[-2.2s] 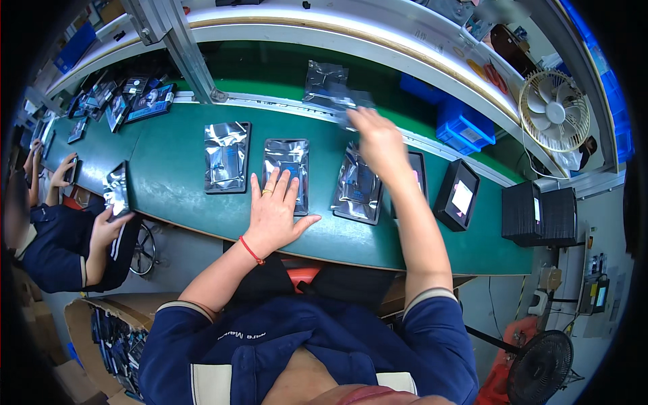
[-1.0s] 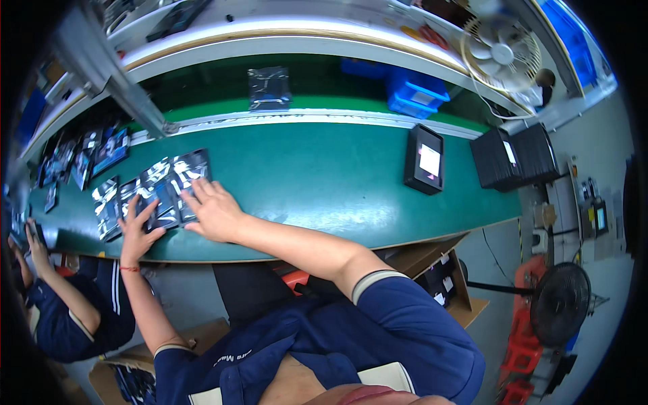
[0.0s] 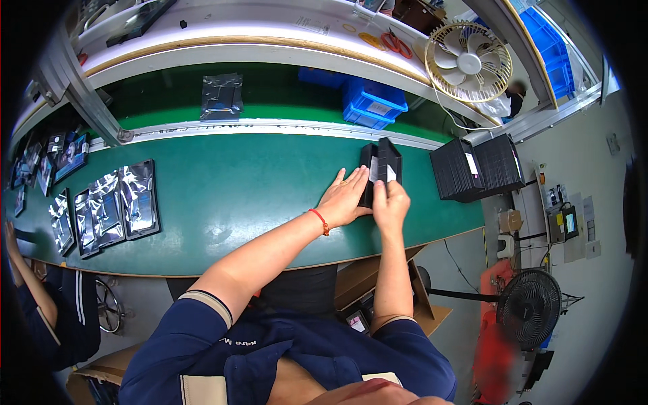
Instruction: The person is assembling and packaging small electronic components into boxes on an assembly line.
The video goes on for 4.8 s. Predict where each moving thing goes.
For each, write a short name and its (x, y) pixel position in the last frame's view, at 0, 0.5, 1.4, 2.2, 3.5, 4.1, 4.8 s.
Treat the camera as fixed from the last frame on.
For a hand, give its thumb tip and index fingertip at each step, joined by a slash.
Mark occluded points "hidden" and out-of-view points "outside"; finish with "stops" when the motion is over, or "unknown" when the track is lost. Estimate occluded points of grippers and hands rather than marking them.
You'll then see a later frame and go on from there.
silver anti-static bag with component: (222, 97) (222, 97) (222, 97) (222, 97) (221, 96) (253, 187) (255, 190)
silver anti-static bag with component: hidden hidden hidden hidden hidden (216, 97) (183, 185)
black plastic tray: (385, 167) (312, 182) (229, 200) (277, 189) (264, 174) stops
black plastic tray: hidden hidden (248, 190) (245, 190) (188, 194) stops
left hand: (367, 208)/(367, 168) (310, 170)/(309, 177) (239, 171)/(245, 180) (226, 172)/(235, 178) (185, 155)/(178, 143) (239, 118)/(230, 89) (201, 225)/(199, 198)
right hand: (381, 181)/(387, 194) (309, 209)/(326, 214) (255, 195)/(279, 203) (283, 170)/(300, 179) (227, 119)/(219, 98) (255, 235)/(261, 199) (213, 117)/(210, 95)

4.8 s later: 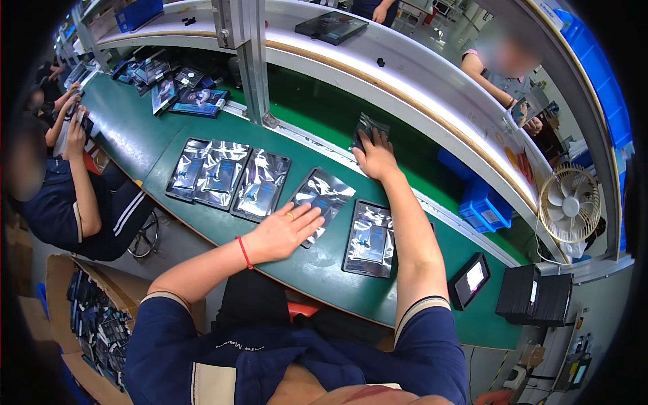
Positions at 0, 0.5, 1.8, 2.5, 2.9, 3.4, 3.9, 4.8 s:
silver anti-static bag with component: (188, 169) (188, 169) (175, 164) (119, 148) (119, 148) hidden hidden hidden
silver anti-static bag with component: (222, 174) (222, 174) (208, 163) (146, 144) stops
silver anti-static bag with component: (261, 184) (261, 184) (243, 175) (166, 151) stops
silver anti-static bag with component: (370, 238) (370, 238) (320, 217) (217, 184) stops
silver anti-static bag with component: (319, 202) (312, 204) (281, 191) (192, 163) stops
silver anti-static bag with component: (372, 134) (367, 134) (359, 230) (254, 200) stops
black plastic tray: (187, 170) (187, 170) (174, 166) (118, 150) (118, 150) hidden hidden hidden
black plastic tray: (222, 176) (222, 176) (208, 166) (145, 146) stops
black plastic tray: (261, 186) (261, 186) (243, 177) (165, 153) stops
black plastic tray: (422, 246) (422, 246) (360, 234) (253, 202) stops
black plastic tray: (370, 240) (370, 240) (321, 219) (217, 186) stops
black plastic tray: (316, 208) (310, 208) (280, 194) (191, 165) stops
black plastic tray: (470, 280) (470, 280) (470, 280) (470, 280) (460, 268) (422, 247) (435, 254) (444, 282)
left hand: (306, 239)/(318, 217) (313, 258)/(314, 223) (324, 264)/(330, 227) (320, 247)/(326, 220) (420, 267)/(419, 262) (410, 246)/(398, 252) (397, 228)/(389, 240) (370, 216)/(366, 228)
right hand: (354, 151)/(359, 130) (363, 156)/(351, 137) (343, 273)/(354, 245) (407, 232)/(436, 223) (436, 269)/(437, 280) (399, 258)/(405, 272) (417, 262)/(418, 281) (396, 236)/(395, 246)

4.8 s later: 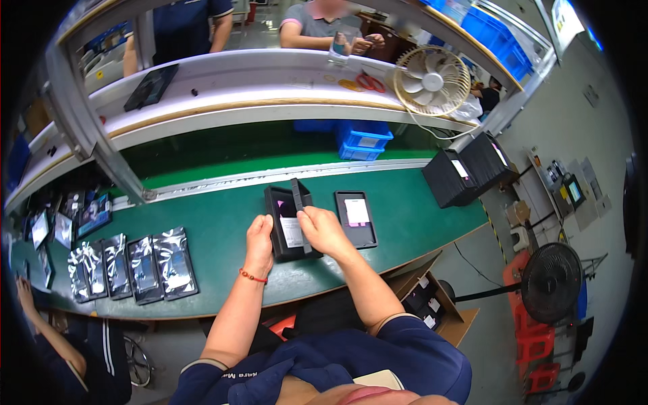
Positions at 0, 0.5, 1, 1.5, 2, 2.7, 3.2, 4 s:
black plastic tray: (303, 210) (320, 225) (320, 225) (320, 225) (320, 225) (320, 225) (328, 222) (317, 226)
black plastic tray: (289, 223) (282, 214) (279, 220) (269, 235) (290, 236) (293, 233) stops
black plastic tray: hidden hidden (270, 234) (245, 249) (239, 247) (259, 246) (241, 239) (236, 241)
black plastic tray: hidden hidden hidden hidden (234, 252) (220, 246) (199, 244) (195, 247)
left hand: (270, 214)/(273, 225) (269, 217)/(271, 224) (254, 225)/(258, 234) (222, 248)/(232, 249) (225, 256)/(230, 262) (236, 262)/(211, 249) (247, 276)/(230, 251) (392, 245)/(393, 223)
right hand: (298, 214)/(305, 222) (268, 221)/(286, 231) (273, 223)/(282, 232) (262, 242)/(278, 246) (224, 259)/(239, 262) (296, 227)/(314, 235) (345, 223)/(353, 225) (443, 179)/(452, 181)

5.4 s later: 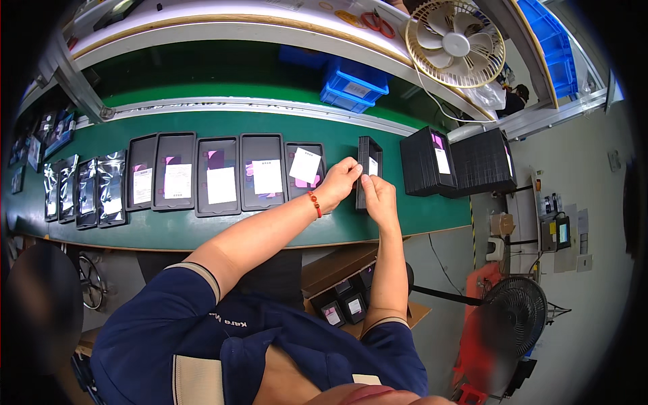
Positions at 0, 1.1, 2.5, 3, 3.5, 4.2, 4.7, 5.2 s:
silver anti-static bag with component: (87, 192) (87, 192) (64, 198) stops
silver anti-static bag with component: (111, 188) (111, 188) (81, 190) (75, 192) stops
black plastic tray: (111, 190) (111, 190) (81, 192) (74, 194) stops
black plastic tray: (87, 194) (87, 194) (63, 201) (58, 199) stops
black plastic tray: (262, 172) (262, 172) (262, 172) (219, 174) (203, 180) stops
black plastic tray: (218, 176) (218, 176) (218, 176) (172, 186) (178, 172) (165, 172) stops
black plastic tray: (175, 171) (175, 171) (147, 165) (144, 171) (141, 169) (131, 168) stops
black plastic tray: (142, 172) (142, 172) (142, 172) (107, 190) (96, 192) stops
black plastic tray: (372, 170) (393, 183) (393, 183) (393, 183) (391, 179) (367, 170) stops
black plastic tray: (367, 172) (362, 168) (338, 179) stops
black plastic tray: (362, 173) (333, 179) (295, 181) stops
black plastic tray: hidden hidden hidden (437, 158) (437, 158) (439, 158) (446, 151) (449, 147)
left hand: (360, 165)/(360, 174) (322, 167)/(325, 174) (104, 209)/(93, 187) (150, 230)/(133, 197) (173, 216)/(161, 188) (165, 216)/(151, 188) (160, 214)/(150, 194) (161, 212)/(152, 197)
right hand: (363, 176)/(368, 191) (357, 168)/(364, 180) (136, 217)/(137, 213) (204, 210)/(205, 187) (369, 201)/(388, 188) (432, 169)/(460, 169) (439, 166)/(462, 160) (443, 168)/(468, 158)

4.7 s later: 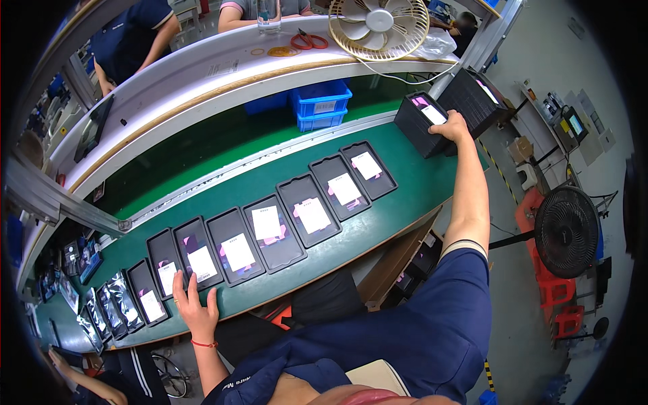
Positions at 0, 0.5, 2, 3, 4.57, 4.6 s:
black plastic tray: (428, 114) (428, 110) (348, 151) (372, 153) (385, 163) (385, 163)
black plastic tray: hidden hidden hidden (322, 188) (407, 142) (404, 147)
left hand: (209, 290)/(193, 277) (210, 289)/(196, 279) (320, 208)/(316, 198) (311, 191)/(308, 204) (301, 189)/(302, 201) (301, 189)/(302, 201)
right hand: (430, 131)/(447, 114) (434, 131)/(451, 109) (360, 173)/(370, 174) (373, 181)/(391, 190) (401, 158)/(410, 160) (402, 158)/(411, 159)

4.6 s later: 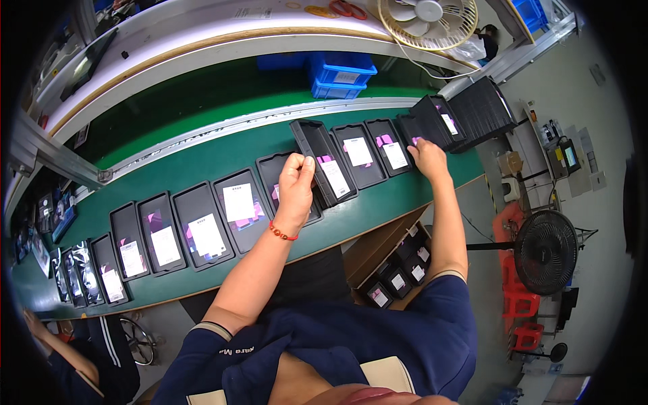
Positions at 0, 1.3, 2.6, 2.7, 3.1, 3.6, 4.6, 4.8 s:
black plastic tray: (242, 210) (242, 210) (242, 210) (228, 214) (167, 250) stops
black plastic tray: (201, 225) (201, 225) (201, 225) (191, 230) (136, 258) stops
black plastic tray: (161, 234) (161, 234) (161, 234) (153, 237) (109, 261) stops
black plastic tray: (129, 241) (129, 241) (129, 241) (124, 245) (89, 266) stops
black plastic tray: (358, 155) (358, 155) (358, 155) (347, 160) (282, 185) stops
black plastic tray: (331, 177) (331, 177) (331, 177) (320, 197) (244, 209) stops
black plastic tray: (283, 187) (283, 187) (283, 187) (270, 199) (204, 232) stops
black plastic tray: (388, 147) (388, 147) (381, 150) (374, 152) (327, 172) stops
black plastic tray: (413, 136) (409, 141) (402, 138) (395, 139) (362, 164) stops
black plastic tray: (324, 162) (435, 127) (444, 121) (444, 121) (408, 133) (392, 149) stops
black plastic tray: hidden (333, 153) (308, 154) (307, 152) (306, 151) (328, 157) (411, 142) (410, 144)
left hand: (310, 158)/(310, 170) (316, 152)/(316, 159) (286, 153)/(293, 157) (285, 151)/(292, 156) (284, 151)/(291, 155) (316, 168)/(316, 173) (339, 191)/(331, 177) (341, 189)/(334, 177)
right hand: (409, 146)/(417, 149) (421, 132)/(424, 134) (390, 153)/(416, 129) (382, 154)/(409, 130) (391, 148)/(418, 129) (330, 196)/(347, 144) (403, 151)/(415, 136) (404, 152)/(412, 140)

